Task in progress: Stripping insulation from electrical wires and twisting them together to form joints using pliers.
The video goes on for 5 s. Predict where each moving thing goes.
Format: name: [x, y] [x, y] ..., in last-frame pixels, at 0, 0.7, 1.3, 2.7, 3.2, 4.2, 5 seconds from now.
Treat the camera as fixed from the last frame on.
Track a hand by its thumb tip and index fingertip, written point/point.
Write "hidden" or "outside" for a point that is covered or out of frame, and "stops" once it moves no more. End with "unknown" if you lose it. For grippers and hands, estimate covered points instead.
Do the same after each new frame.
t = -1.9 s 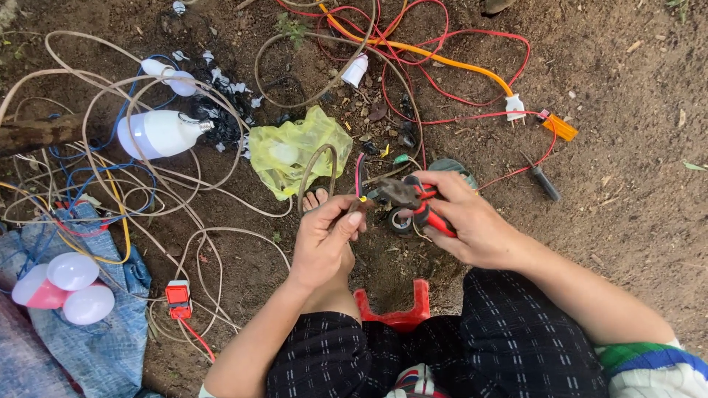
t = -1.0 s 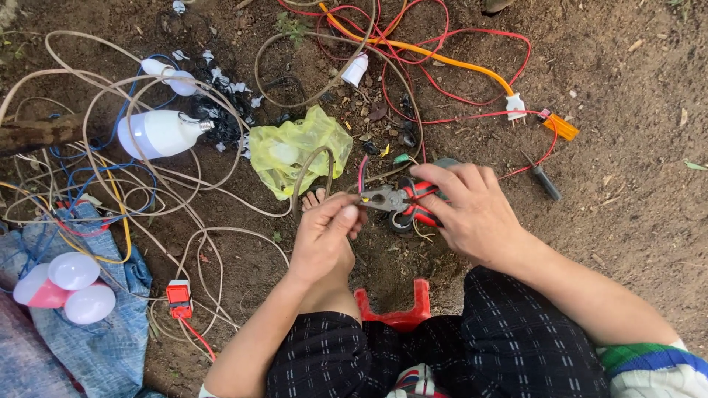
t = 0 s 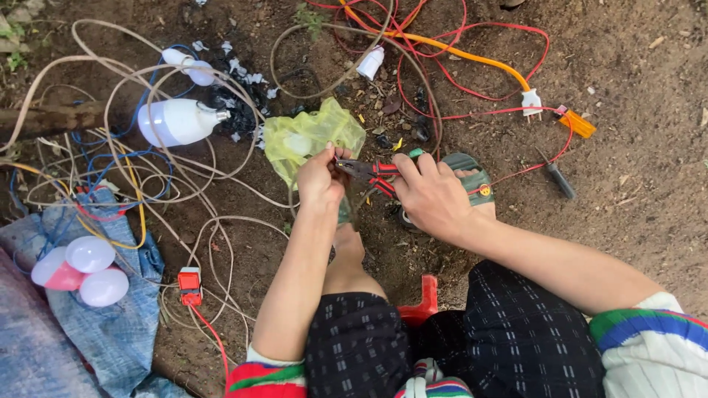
red-and-black handled pliers: [373, 172] [365, 177] [391, 166] [412, 171] [464, 164] [478, 124] [415, 160]
gray-brown sheathed electrical cable: [332, 168] [330, 171] [312, 126] [300, 129] [309, 99] [365, 130] [310, 123]
left hand: [328, 145]/[336, 150] [321, 151]/[331, 153] [331, 131]/[344, 135] [359, 159]/[367, 145] [380, 165]/[387, 163] [433, 180]/[436, 162] [331, 167]/[352, 170]
right hand: [404, 182]/[408, 182] [394, 187]/[400, 186] [413, 196]/[403, 179] [438, 210]/[414, 184] [431, 200]/[425, 179] [427, 168]/[438, 166] [413, 185]/[423, 170]

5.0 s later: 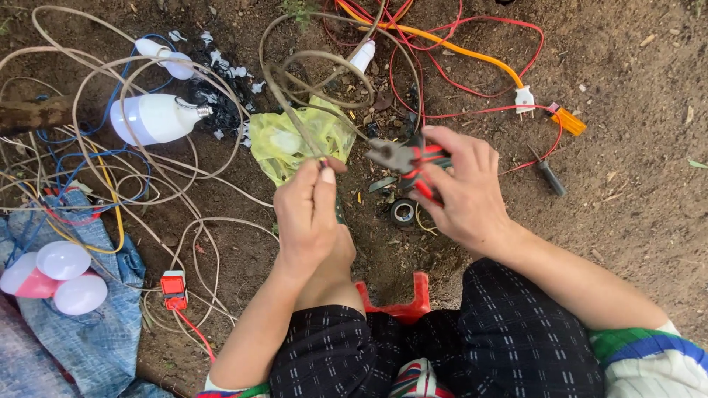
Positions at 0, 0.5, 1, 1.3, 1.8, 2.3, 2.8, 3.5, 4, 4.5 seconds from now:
red-and-black handled pliers: [412, 164] [406, 188] [404, 220] [406, 228] [408, 236] [411, 220] [410, 231] [412, 216] [418, 210] [428, 218]
gray-brown sheathed electrical cable: [301, 127] [336, 127] [335, 152] [337, 153] [350, 163] [349, 148] [351, 154] [343, 139] [357, 144] [367, 145]
left hand: [324, 174]/[346, 176] [361, 203]/[363, 217] [368, 222]/[355, 236] [367, 228]/[350, 245] [371, 243]/[353, 258] [380, 241]/[365, 244] [375, 240]/[364, 248] [373, 215]/[376, 215] [381, 228]/[379, 229] [386, 240]/[377, 242]
right hand: [410, 189]/[420, 173] [425, 183]/[415, 173] [429, 242]/[421, 244] [431, 276]/[419, 287] [441, 273]/[420, 291] [429, 217]/[426, 215] [427, 252]/[404, 210] [422, 238]/[402, 203] [441, 205]/[438, 206] [468, 214]/[423, 204]

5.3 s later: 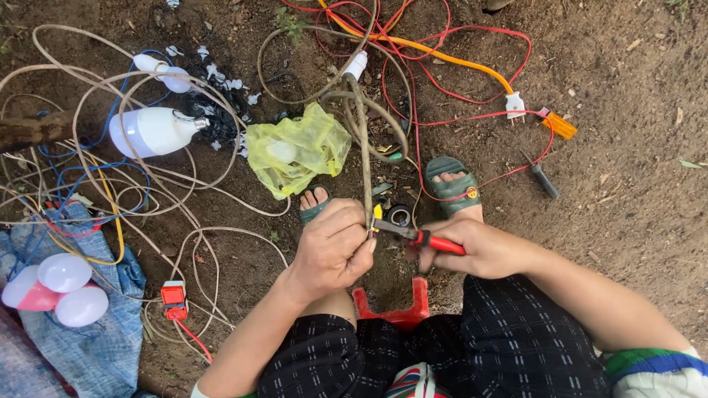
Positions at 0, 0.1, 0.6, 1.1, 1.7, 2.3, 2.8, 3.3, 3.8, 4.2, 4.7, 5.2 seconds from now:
red-and-black handled pliers: [418, 237] [421, 241] [427, 252] [420, 220] [426, 219] [428, 223] [428, 249] [440, 283] [447, 298] [450, 286] [423, 204] [430, 217]
gray-brown sheathed electrical cable: [365, 157] [363, 156] [369, 164] [351, 161] [354, 161] [355, 161] [369, 159] [392, 193] [433, 195] [443, 171] [359, 141] [375, 147]
left hand: [374, 243]/[367, 250] [374, 247]/[365, 253] [379, 261]/[373, 266] [381, 241]/[374, 245] [391, 249]/[373, 256] [391, 250]/[374, 258] [387, 255]/[367, 268] [393, 306]/[367, 302] [367, 322]/[361, 311] [372, 286]/[369, 280] [384, 225]/[371, 237] [389, 243]/[374, 252]
right hand: [433, 258]/[419, 263] [436, 276]/[425, 282] [458, 284]/[453, 290] [437, 211]/[431, 205] [460, 197]/[437, 177] [450, 205]/[435, 185] [441, 271]/[433, 275] [494, 315]/[490, 339] [506, 330]/[509, 364] [506, 336]/[504, 367] [429, 233]/[431, 217] [439, 268]/[426, 269]

